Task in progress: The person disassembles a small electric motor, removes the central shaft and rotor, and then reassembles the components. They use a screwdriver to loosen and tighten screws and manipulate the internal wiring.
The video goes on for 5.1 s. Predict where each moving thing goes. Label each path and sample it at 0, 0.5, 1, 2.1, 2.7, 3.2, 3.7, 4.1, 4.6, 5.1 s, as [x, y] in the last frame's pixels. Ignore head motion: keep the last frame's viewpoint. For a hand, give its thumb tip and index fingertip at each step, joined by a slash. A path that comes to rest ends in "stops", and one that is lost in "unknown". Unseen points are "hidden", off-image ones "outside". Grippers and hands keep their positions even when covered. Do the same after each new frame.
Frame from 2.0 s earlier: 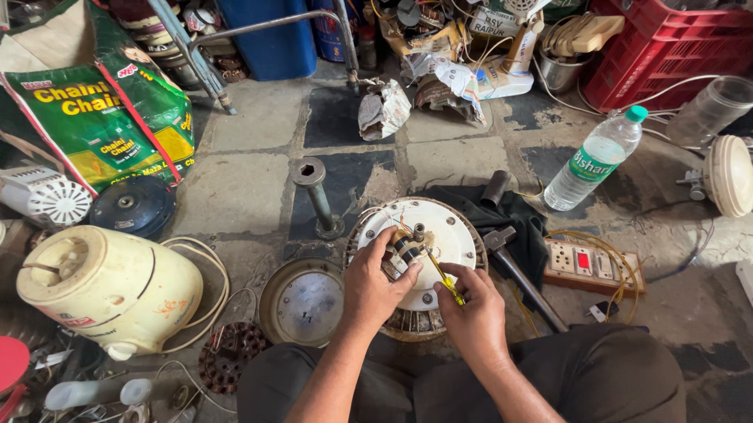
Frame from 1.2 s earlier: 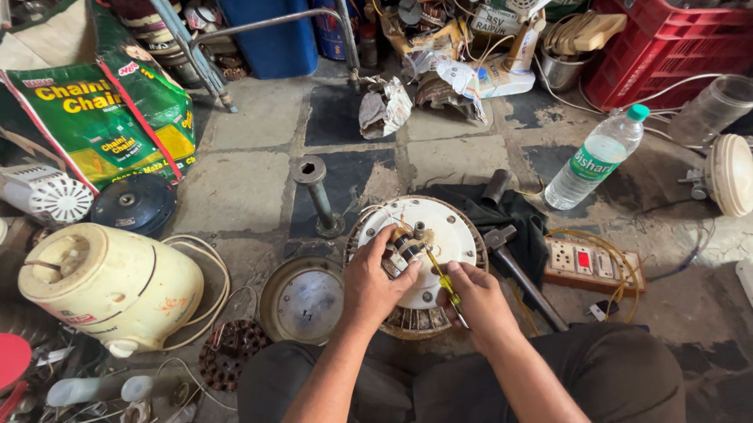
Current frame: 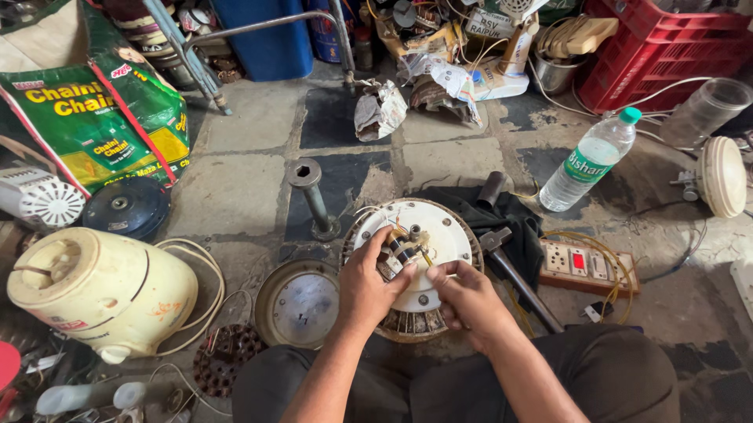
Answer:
yellow-handled screwdriver: [438, 275] [431, 262] [430, 261] [484, 271] [481, 284] [500, 276] [493, 267] [448, 246] [484, 259] [484, 272]
white ceiling fan motor with capacitor and wires: [412, 261] [413, 261] [410, 262] [410, 262] [412, 266] [412, 264] [418, 266] [415, 266] [401, 263] [392, 258]
left hand: [415, 264]/[392, 225] [416, 265]/[392, 226] [415, 266]/[392, 227] [418, 268]/[403, 232] [423, 290]/[418, 268] [435, 277]/[430, 276] [421, 296]/[427, 285] [445, 306]/[459, 298] [430, 278]/[425, 270] [423, 274]/[424, 266]
right hand: [437, 270]/[436, 278] [432, 273]/[429, 275] [432, 263]/[432, 253] [461, 276]/[468, 253] [464, 287]/[462, 291] [483, 278]/[476, 272] [481, 269]/[483, 267] [437, 257]/[442, 235] [455, 258]/[456, 259] [445, 289]/[434, 273]

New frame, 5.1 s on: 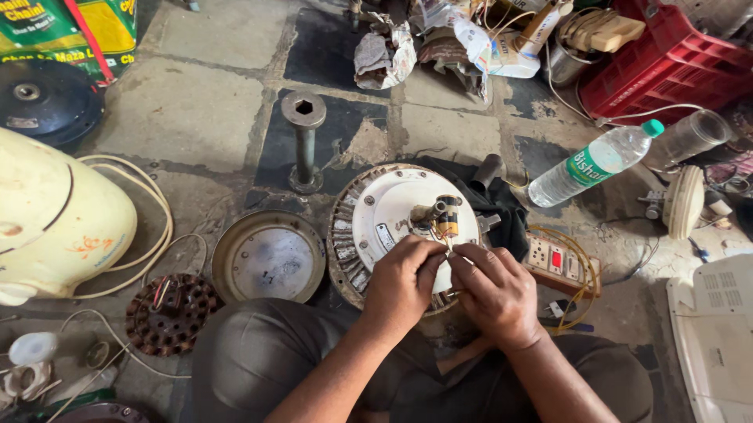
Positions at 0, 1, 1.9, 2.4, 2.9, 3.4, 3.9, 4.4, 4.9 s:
yellow-handled screwdriver: [495, 263] [490, 290] hidden hidden hidden hidden hidden [530, 276] [527, 291]
left hand: [441, 257]/[443, 248] [446, 265]/[449, 255] [444, 262]/[448, 254] [444, 260]/[448, 253] [442, 262]/[447, 255] [443, 263]/[447, 255] [440, 249]/[435, 230] [423, 261]/[427, 246] [437, 251]/[447, 232]
right hand: [458, 277]/[453, 259] [465, 264]/[466, 253] [464, 271]/[467, 257] [469, 274]/[473, 262] [469, 273]/[472, 259] [471, 276]/[470, 261] [469, 286]/[472, 281] [496, 271]/[502, 282] [490, 281]/[517, 268]

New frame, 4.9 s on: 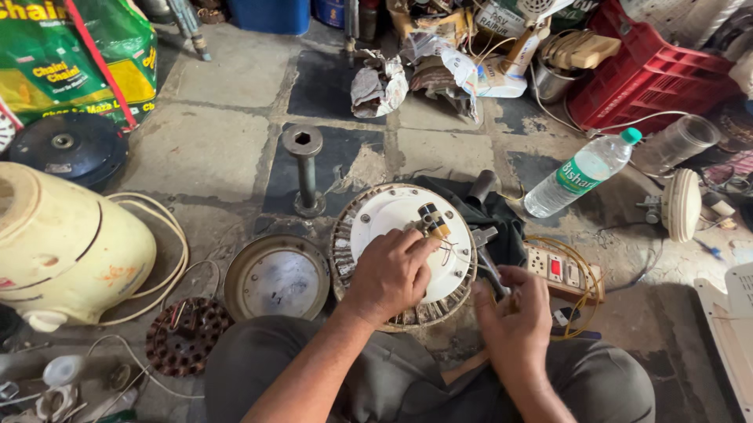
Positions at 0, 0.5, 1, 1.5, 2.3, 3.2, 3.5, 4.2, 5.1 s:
yellow-handled screwdriver: [514, 294] [481, 261] [535, 273] [527, 283] [471, 263] [455, 270] [450, 267] [466, 278] [464, 271]
right hand: [479, 287]/[504, 273] [462, 252]/[471, 250] [509, 264]/[514, 250] [511, 272]/[513, 259] [454, 262]/[464, 243] [447, 267]/[453, 261] [439, 263]/[441, 256] [446, 273]/[445, 269] [445, 262]/[446, 255]

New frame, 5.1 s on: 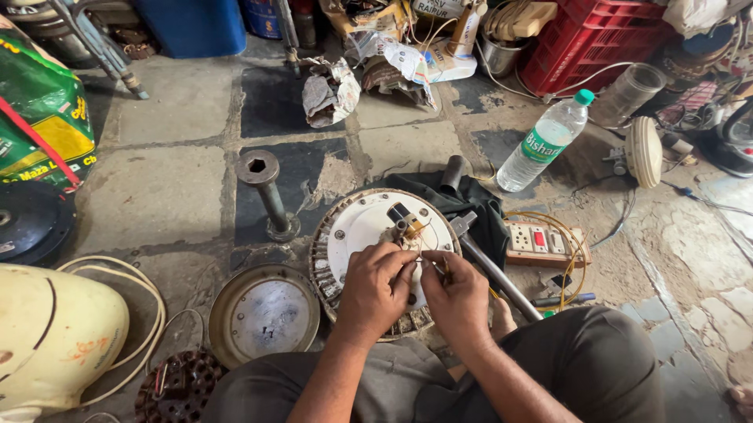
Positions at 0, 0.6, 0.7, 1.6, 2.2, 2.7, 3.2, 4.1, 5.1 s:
yellow-handled screwdriver: [447, 271] [428, 272] [426, 272] [449, 281] hidden hidden hidden hidden hidden
left hand: [413, 267]/[414, 257] [421, 254]/[410, 254] [421, 255]/[409, 256] [412, 268]/[402, 262] [405, 267]/[399, 263] [414, 274]/[406, 265] stops
right hand: [427, 266]/[426, 258] [422, 277]/[422, 255] [424, 277]/[422, 256] [434, 270]/[435, 257] [421, 278]/[430, 268] [425, 274]/[429, 267] [426, 287]/[420, 271] [434, 281]/[437, 266] [440, 272]/[441, 258]

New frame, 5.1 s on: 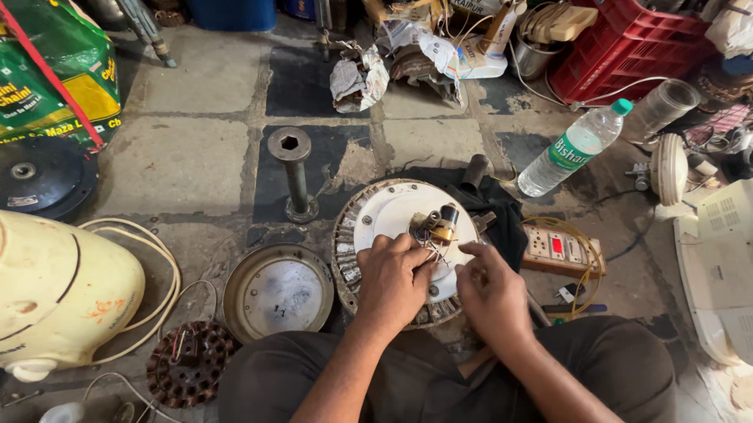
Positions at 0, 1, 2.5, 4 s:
yellow-handled screwdriver: hidden hidden [456, 272] [467, 262]
white ceiling fan motor with capacitor and wires: [407, 248] [408, 249] [408, 252] [421, 254]
left hand: [433, 269]/[431, 258] [434, 269]/[430, 257] [407, 240]/[412, 196] [433, 264]/[433, 252]
right hand: [463, 269]/[464, 255] [459, 271]/[462, 261] [440, 270]/[442, 267] [436, 255]/[443, 238]

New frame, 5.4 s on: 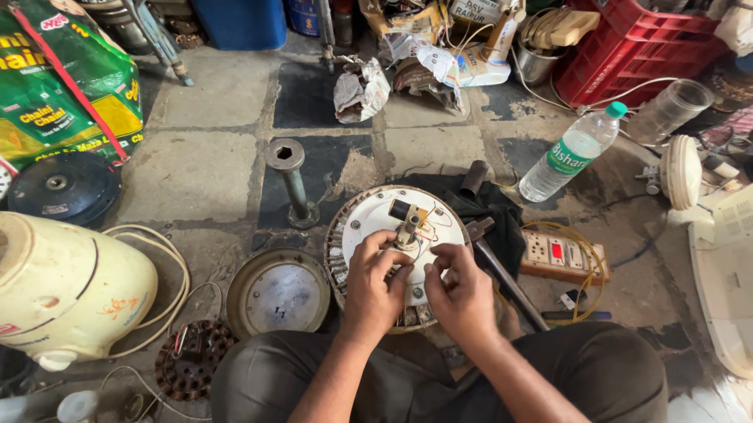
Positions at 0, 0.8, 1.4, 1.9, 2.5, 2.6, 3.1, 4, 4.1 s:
yellow-handled screwdriver: [448, 277] [442, 268] [437, 262] [447, 253] [443, 257] [442, 258] [447, 260] [463, 268] [469, 310]
white ceiling fan motor with capacitor and wires: [399, 254] [403, 249] [405, 261] [413, 255] stops
left hand: [411, 270]/[404, 263] [388, 257]/[386, 251] [397, 258]/[398, 210] [405, 255]/[399, 213] [406, 254]/[404, 204] [404, 256]/[415, 204] [407, 256]/[417, 209] [409, 259]/[408, 211] [411, 257]/[403, 213]
right hand: [435, 265]/[442, 251] [414, 282]/[402, 269] [420, 267]/[419, 260] [427, 255]/[425, 246] [427, 256]/[429, 247] [426, 257]/[429, 246] [426, 255]/[430, 247] [442, 269]/[447, 236] [460, 284]/[458, 247]

